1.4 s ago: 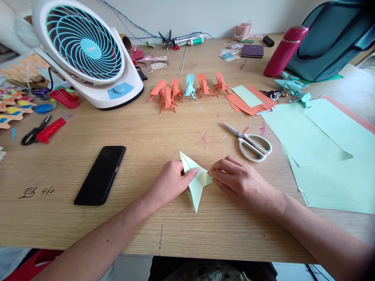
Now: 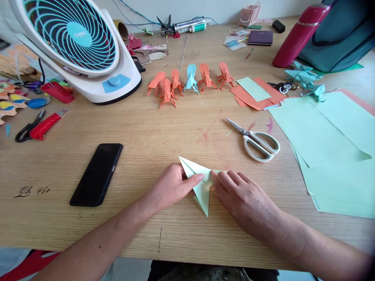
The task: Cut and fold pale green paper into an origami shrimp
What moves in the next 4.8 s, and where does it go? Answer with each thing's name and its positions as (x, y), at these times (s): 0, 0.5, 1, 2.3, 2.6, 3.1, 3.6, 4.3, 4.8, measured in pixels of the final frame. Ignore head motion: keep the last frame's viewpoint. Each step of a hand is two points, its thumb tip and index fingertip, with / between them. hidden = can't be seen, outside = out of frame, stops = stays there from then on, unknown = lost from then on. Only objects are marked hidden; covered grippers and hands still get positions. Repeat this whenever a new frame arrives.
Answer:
folded pale green origami paper: (200, 181) (201, 181) (202, 181) (206, 181) (214, 184) (218, 182) (211, 182) stops
left hand: (205, 176)/(206, 182) (207, 178)/(211, 180) (206, 176)/(207, 182) (211, 191)/(209, 177) (213, 186)/(216, 189) (214, 203)/(221, 182) (223, 218)/(215, 183) (228, 223)/(216, 174) (225, 228)/(219, 177)
right hand: (222, 189)/(214, 185) (225, 192)/(219, 194) (226, 197)/(225, 208) (225, 190)/(225, 196) (237, 174)/(234, 182) (258, 148)/(248, 149) (218, 188)/(209, 178) (213, 201)/(208, 172) (217, 201)/(218, 169)

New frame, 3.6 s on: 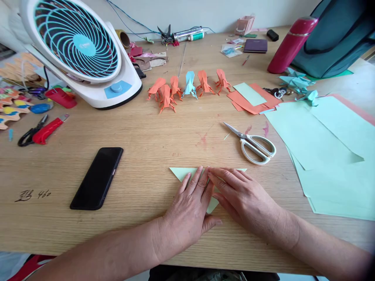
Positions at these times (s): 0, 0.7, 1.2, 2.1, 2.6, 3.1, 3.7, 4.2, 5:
folded pale green origami paper: (209, 185) (209, 183) (209, 184) (208, 185) (209, 185) (208, 183) (211, 183) (233, 173) (235, 181)
left hand: (222, 221)/(213, 186) (227, 225)/(214, 177) (223, 231)/(218, 180) (217, 219)/(210, 173) (209, 215)/(201, 169) (212, 207)/(198, 165) (212, 182)/(206, 172) (227, 172)/(229, 159) (234, 169)/(224, 176)
right hand: (216, 190)/(207, 181) (212, 204)/(207, 175) (215, 203)/(217, 172) (221, 201)/(223, 168) (221, 199)/(225, 165) (222, 195)/(224, 164) (235, 177)/(227, 162) (246, 165)/(250, 139) (236, 173)/(230, 174)

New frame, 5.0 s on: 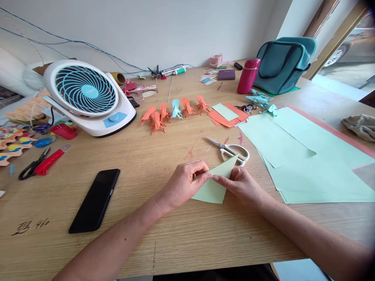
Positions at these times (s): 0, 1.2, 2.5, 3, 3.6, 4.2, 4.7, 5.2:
folded pale green origami paper: (214, 183) (209, 195) (234, 200) (209, 179) (208, 184) (206, 182) (212, 200) (200, 180)
left hand: (212, 173)/(205, 181) (212, 185)/(204, 189) (227, 193)/(225, 181) (213, 168)/(205, 165) (218, 179)/(209, 179) (216, 177)/(211, 182) (221, 203)/(228, 205) (209, 168)/(202, 169)
right hand: (213, 177)/(212, 179) (221, 167)/(219, 175) (222, 198)/(216, 207) (227, 175)/(219, 179) (213, 183)/(230, 192) (215, 184)/(230, 194) (228, 181)/(226, 184) (212, 195)/(222, 200)

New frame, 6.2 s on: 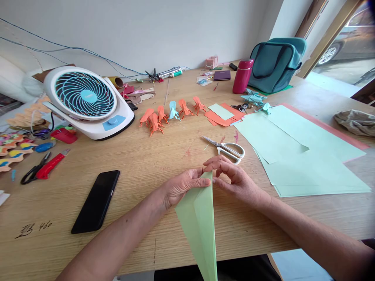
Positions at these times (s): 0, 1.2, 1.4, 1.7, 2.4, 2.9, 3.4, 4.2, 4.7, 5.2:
folded pale green origami paper: (198, 215) (184, 191) (186, 192) (190, 193) (202, 187) (197, 186) (199, 187) (202, 185) (203, 185) (205, 186)
left hand: (213, 182)/(215, 177) (198, 158)/(209, 170) (202, 162)/(208, 171) (200, 163)/(209, 170) (200, 183)/(203, 178) (198, 174)/(196, 176) (196, 175)/(197, 178) (195, 172)/(203, 172) (195, 178)/(201, 178) (193, 182)/(200, 183)
right hand: (211, 178)/(206, 174) (212, 175)/(214, 179) (211, 175)/(213, 177) (212, 171)/(212, 170) (217, 162)/(219, 154) (215, 166)/(215, 158) (210, 174)/(211, 173) (214, 170)/(213, 166) (215, 170)/(213, 162) (217, 169)/(216, 151)

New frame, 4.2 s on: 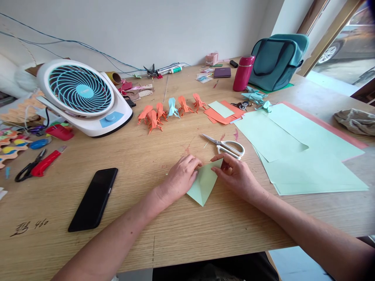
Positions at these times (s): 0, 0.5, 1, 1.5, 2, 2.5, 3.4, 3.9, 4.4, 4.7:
left hand: (194, 170)/(202, 170) (194, 176)/(201, 176) (192, 180)/(199, 181) (191, 180)/(196, 182) (192, 180)/(195, 183) (193, 181)/(196, 180) (203, 199)/(198, 179) stops
right hand: (214, 168)/(212, 164) (215, 168)/(213, 160) (216, 167)/(216, 148) (215, 168)/(215, 145) (215, 172)/(207, 173) (217, 180)/(208, 184) (206, 176)/(203, 163) (212, 178)/(200, 176) (218, 188)/(204, 181) (221, 192)/(202, 184)

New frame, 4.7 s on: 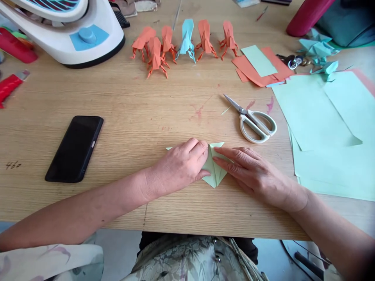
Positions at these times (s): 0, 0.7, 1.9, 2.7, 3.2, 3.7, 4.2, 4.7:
left hand: (207, 173)/(206, 151) (209, 171)/(208, 156) (208, 171)/(214, 171) (207, 170)/(213, 171) (205, 172)/(209, 173) (204, 162)/(213, 161) (200, 152)/(213, 149) (202, 156)/(212, 149)
right hand: (231, 174)/(212, 160) (229, 177)/(211, 160) (228, 176)/(212, 162) (231, 175)/(212, 162) (233, 181)/(216, 171) (230, 188)/(216, 181) (229, 189)/(213, 181) (229, 188)/(213, 179)

